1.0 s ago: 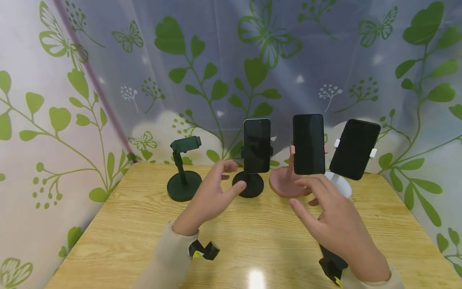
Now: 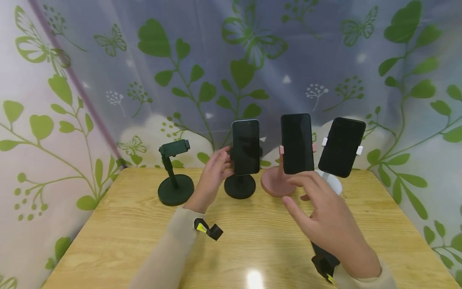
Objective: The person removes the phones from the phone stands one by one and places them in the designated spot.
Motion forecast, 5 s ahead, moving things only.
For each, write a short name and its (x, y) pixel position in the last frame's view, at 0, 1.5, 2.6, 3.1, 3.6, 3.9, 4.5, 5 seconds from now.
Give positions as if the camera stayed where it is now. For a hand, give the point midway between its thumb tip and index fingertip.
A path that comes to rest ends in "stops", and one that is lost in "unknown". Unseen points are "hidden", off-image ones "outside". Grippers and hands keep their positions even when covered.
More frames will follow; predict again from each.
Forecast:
black phone stand: (240, 181) (241, 244) (260, 245) (259, 251) (256, 258) (257, 260) (257, 262) (244, 251)
phone with light blue edges: (246, 147) (249, 197) (249, 215) (250, 214) (251, 215) (253, 217) (260, 221) (262, 219)
left hand: (229, 149) (232, 187) (233, 199) (234, 205) (235, 206) (235, 210) (237, 221) (240, 230)
right hand: (283, 189) (281, 191) (275, 206) (261, 229) (256, 233) (257, 231) (263, 228) (267, 218)

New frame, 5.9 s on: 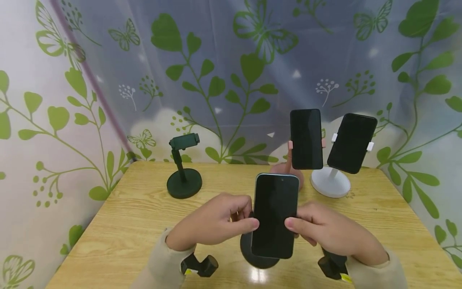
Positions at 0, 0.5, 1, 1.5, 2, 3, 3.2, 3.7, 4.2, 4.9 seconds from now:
phone with light blue edges: (275, 215) (273, 222) (275, 222) (274, 225) (276, 228) (276, 229) (276, 229) (277, 235) (279, 236) (282, 239)
left hand: (249, 219) (247, 224) (249, 226) (252, 231) (256, 232) (258, 230) (256, 231) (256, 233) stops
right hand: (294, 226) (279, 228) (294, 183) (255, 195) (259, 195) (262, 191) (263, 191) (262, 193) (262, 196) (265, 205)

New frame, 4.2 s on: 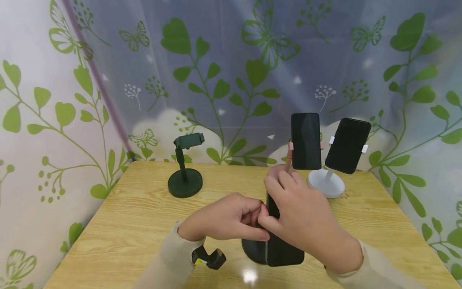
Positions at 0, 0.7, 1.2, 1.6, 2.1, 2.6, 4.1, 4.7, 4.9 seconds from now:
black phone stand: (257, 248) (259, 248) (259, 247) (257, 247) (259, 243) (267, 233) stops
phone with light blue edges: (284, 230) (287, 232) (286, 242) (285, 243) (282, 238) (315, 240) (374, 239) (369, 245) (367, 244)
right hand: (268, 192) (270, 200) (268, 209) (266, 211) (267, 201) (314, 213) (359, 211) (342, 217) (338, 217)

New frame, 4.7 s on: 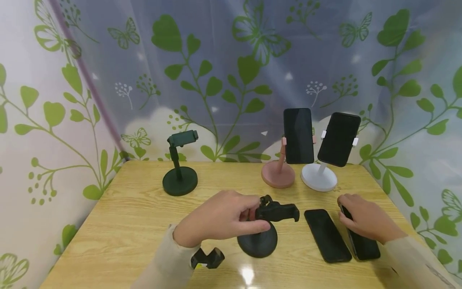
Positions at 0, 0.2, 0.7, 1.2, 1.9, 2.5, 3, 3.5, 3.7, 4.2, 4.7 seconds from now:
black phone stand: (261, 227) (259, 227) (259, 227) (258, 228) (259, 227) (261, 224) (260, 223) (260, 222) (260, 221) (262, 217) (261, 216)
phone with light blue edges: (360, 235) (359, 234) (357, 234) (357, 236) (354, 219) (354, 219) (354, 219) (354, 219) (354, 219) hidden hidden
left hand: (256, 221) (256, 221) (255, 221) (256, 222) (253, 220) (251, 220) (259, 214) (256, 214) (257, 210) (259, 206) (258, 203)
right hand: (335, 209) (331, 209) (328, 212) (327, 211) (315, 194) (302, 207) (288, 197) (286, 197) (284, 197) (291, 191) (296, 185)

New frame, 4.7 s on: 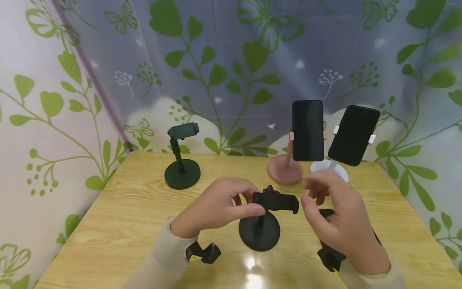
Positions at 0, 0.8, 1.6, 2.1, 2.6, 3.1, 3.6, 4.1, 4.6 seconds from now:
black phone stand: (261, 220) (236, 181) (235, 158) stops
left hand: (260, 204) (235, 155) (230, 137) (228, 140) (231, 163) (232, 171) (234, 175) (236, 178) (237, 178)
right hand: (302, 187) (316, 179) (316, 176) (308, 177) (310, 175) (309, 172) (318, 158) (314, 154) (307, 156)

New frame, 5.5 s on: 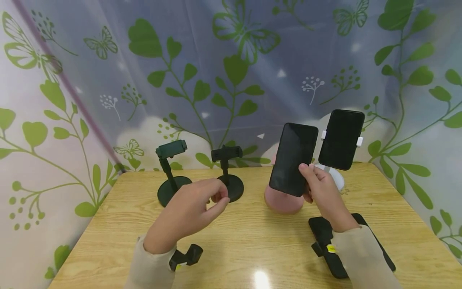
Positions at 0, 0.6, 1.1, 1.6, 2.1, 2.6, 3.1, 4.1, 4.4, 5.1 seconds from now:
pink phone stand: (284, 199) (282, 218) (260, 247) (229, 256) (222, 257) (222, 257) (223, 260) (229, 254) (234, 244) (226, 241)
large black phone: (294, 159) (282, 170) (258, 194) (241, 213) (245, 222) (245, 223) (245, 224) (247, 212) (250, 201) (243, 200)
left hand: (227, 198) (226, 198) (233, 209) (227, 231) (231, 236) (232, 233) (235, 234) (234, 218) (237, 210) (238, 206)
right hand: (298, 172) (296, 181) (281, 202) (270, 220) (264, 224) (266, 225) (265, 229) (272, 218) (274, 209) (266, 162)

